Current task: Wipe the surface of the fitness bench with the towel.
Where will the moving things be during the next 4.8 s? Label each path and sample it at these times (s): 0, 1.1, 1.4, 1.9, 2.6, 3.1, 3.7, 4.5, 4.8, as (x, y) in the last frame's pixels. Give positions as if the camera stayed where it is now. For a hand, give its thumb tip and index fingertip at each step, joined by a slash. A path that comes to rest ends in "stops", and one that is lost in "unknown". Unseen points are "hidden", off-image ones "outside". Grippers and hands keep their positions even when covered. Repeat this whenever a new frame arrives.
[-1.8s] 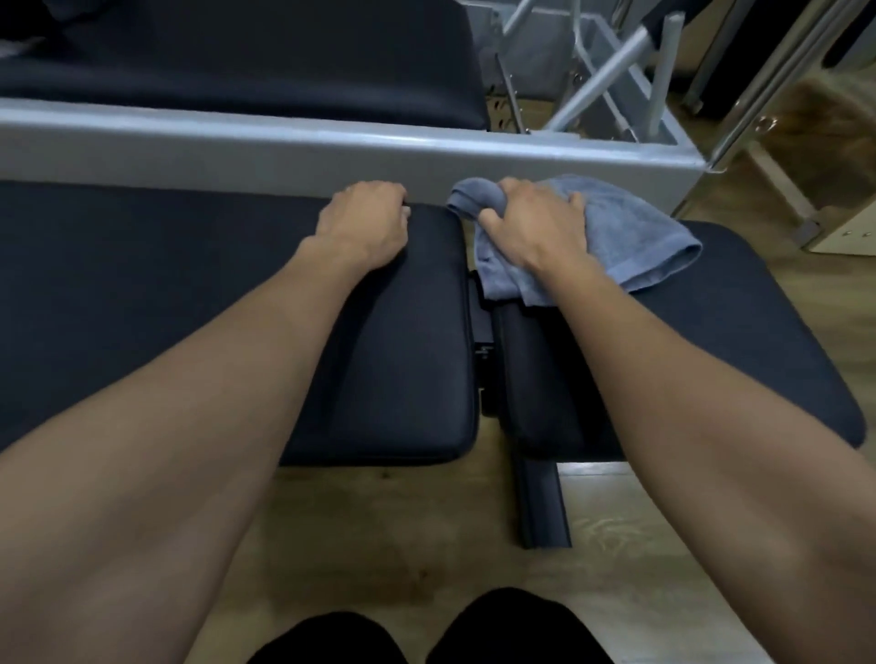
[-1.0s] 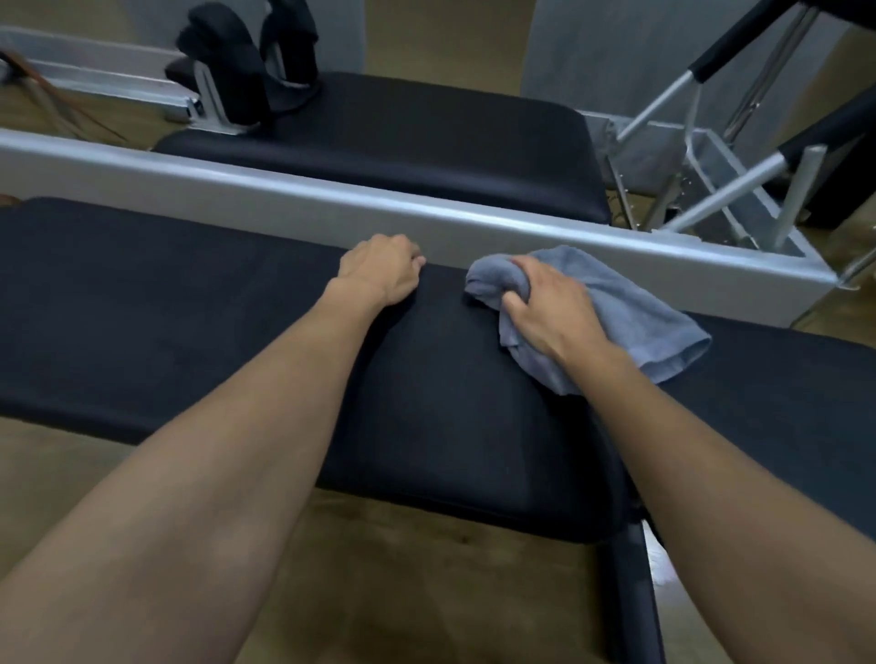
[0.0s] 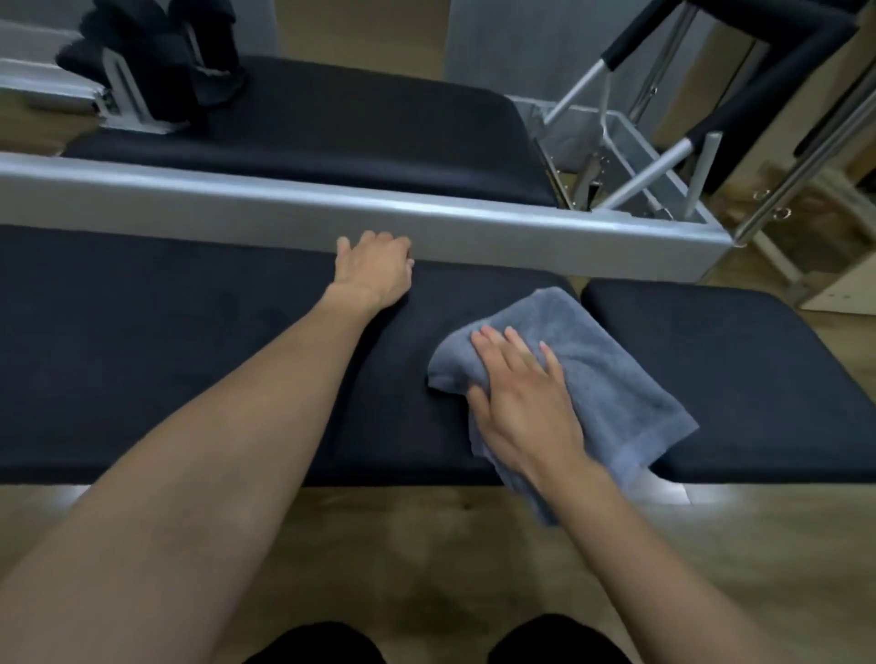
gray-blue towel: (558, 394) (386, 421) (386, 288) (345, 350) (323, 378) (257, 415) (231, 283) (99, 287) (89, 272)
left hand: (404, 256)/(397, 256) (270, 254)/(271, 253) (264, 256)/(269, 255) (257, 257)/(267, 242) (193, 262)/(186, 259) (166, 253)/(182, 243) (102, 235)/(126, 232) outside/(8, 222) outside
right hand: (474, 382)/(475, 331) (288, 421)/(306, 358) (304, 270)/(312, 252) (252, 347)/(269, 296) (218, 339)/(267, 301) (150, 406)/(217, 363) (150, 252)/(194, 226) outside/(57, 223) outside/(56, 213)

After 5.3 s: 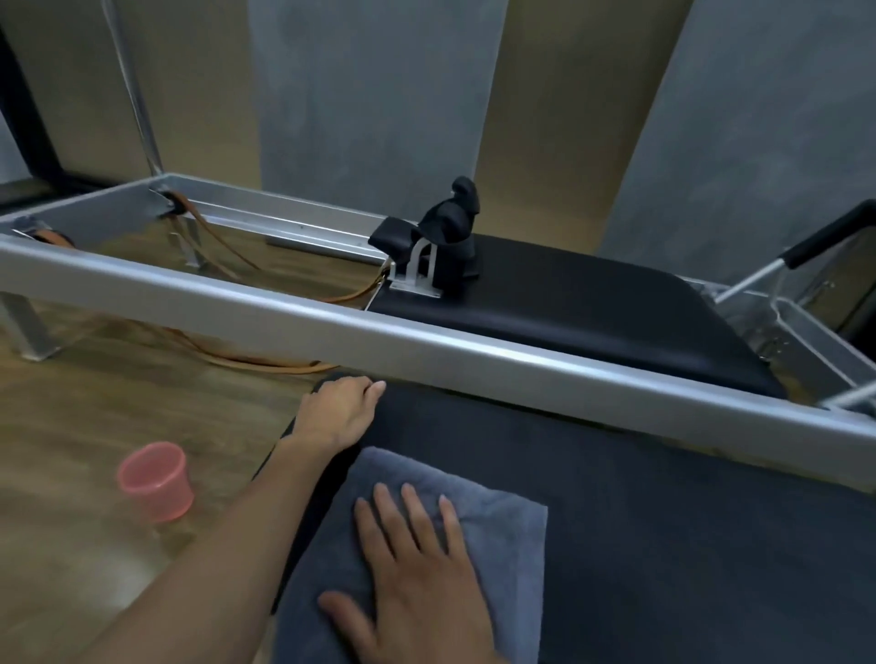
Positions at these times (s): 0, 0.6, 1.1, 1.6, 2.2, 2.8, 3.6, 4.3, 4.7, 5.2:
gray-blue towel: (418, 568) (377, 412) (354, 512) (363, 522) (356, 515) (361, 469) (774, 526) outside (555, 562) (318, 516)
left hand: (379, 380)/(371, 407) (306, 374)/(303, 370) (310, 402)/(296, 400) (312, 434)/(288, 401) (340, 429)/(339, 403) (359, 413)/(354, 381) (790, 478)/(756, 437) unknown
right hand: (322, 610)/(362, 536) (309, 377)/(336, 359) (262, 496)/(284, 425) (341, 484)/(312, 468) (349, 450)/(348, 412) (371, 412)/(369, 383) (788, 475)/(761, 447) outside/(857, 537) (542, 506)/(530, 460) (299, 476)/(302, 434)

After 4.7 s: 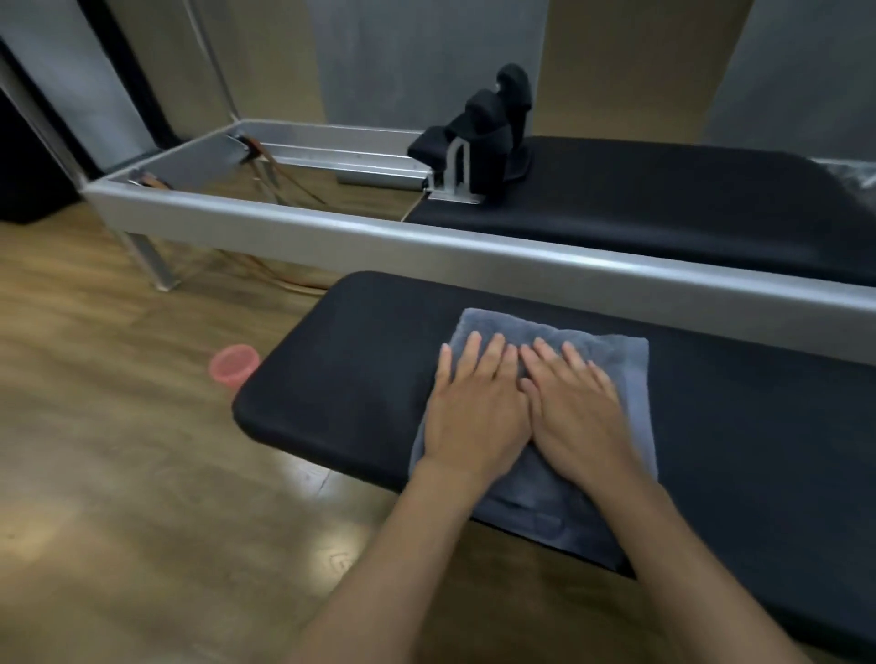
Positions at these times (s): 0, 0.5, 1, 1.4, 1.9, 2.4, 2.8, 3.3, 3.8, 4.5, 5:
gray-blue towel: (537, 430) (322, 382) (442, 423) (827, 471) outside outside outside outside outside outside outside
left hand: (521, 380)/(514, 340) (291, 349)/(292, 319) (445, 393)/(423, 361) (853, 421)/(806, 365) outside outside outside outside outside outside outside
right hand: (523, 374)/(523, 336) (298, 342)/(307, 312) (449, 378)/(441, 347) (841, 416)/(808, 372) outside outside outside outside outside outside outside

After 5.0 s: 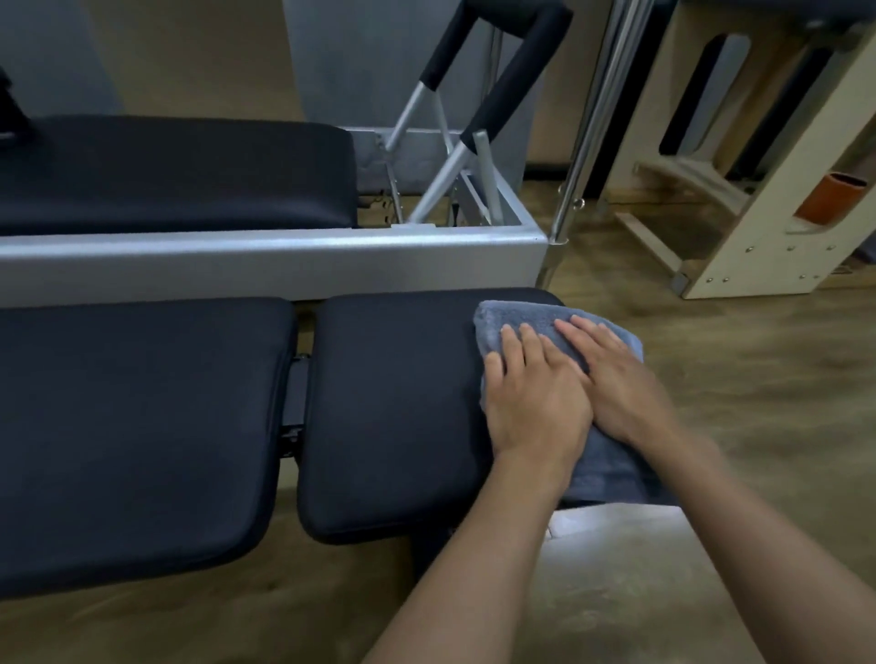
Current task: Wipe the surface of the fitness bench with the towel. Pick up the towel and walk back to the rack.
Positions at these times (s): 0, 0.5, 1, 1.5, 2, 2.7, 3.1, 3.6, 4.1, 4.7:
gray-blue towel: (575, 404) (423, 344) (388, 377) (387, 372) hidden hidden hidden hidden hidden hidden
left hand: (555, 364)/(535, 330) (384, 309)/(374, 282) (339, 320)/(284, 277) (315, 277)/(292, 282) unknown
right hand: (558, 355)/(557, 321) (388, 300)/(397, 272) (415, 299)/(429, 281) (419, 295)/(430, 318) unknown

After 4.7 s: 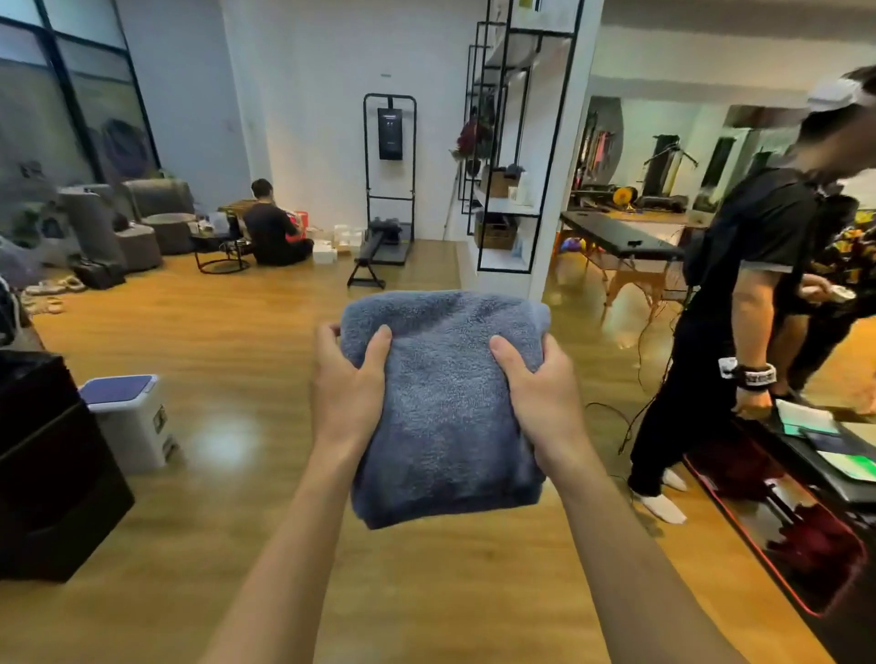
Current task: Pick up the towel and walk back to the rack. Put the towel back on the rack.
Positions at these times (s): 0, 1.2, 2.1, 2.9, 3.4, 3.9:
gray-blue towel: (446, 405) (393, 199) (403, 188) (447, 208) (477, 247) (507, 264)
left hand: (384, 326)/(362, 331) (378, 181)/(373, 182) (399, 175)/(398, 176) (451, 200)/(454, 199) (483, 238)/(485, 236) (512, 255)/(512, 253)
right hand: (493, 340)/(500, 338) (404, 183)/(407, 184) (414, 178)/(418, 180) (456, 205)/(457, 206) (484, 244)/(487, 245) (512, 262)/(517, 262)

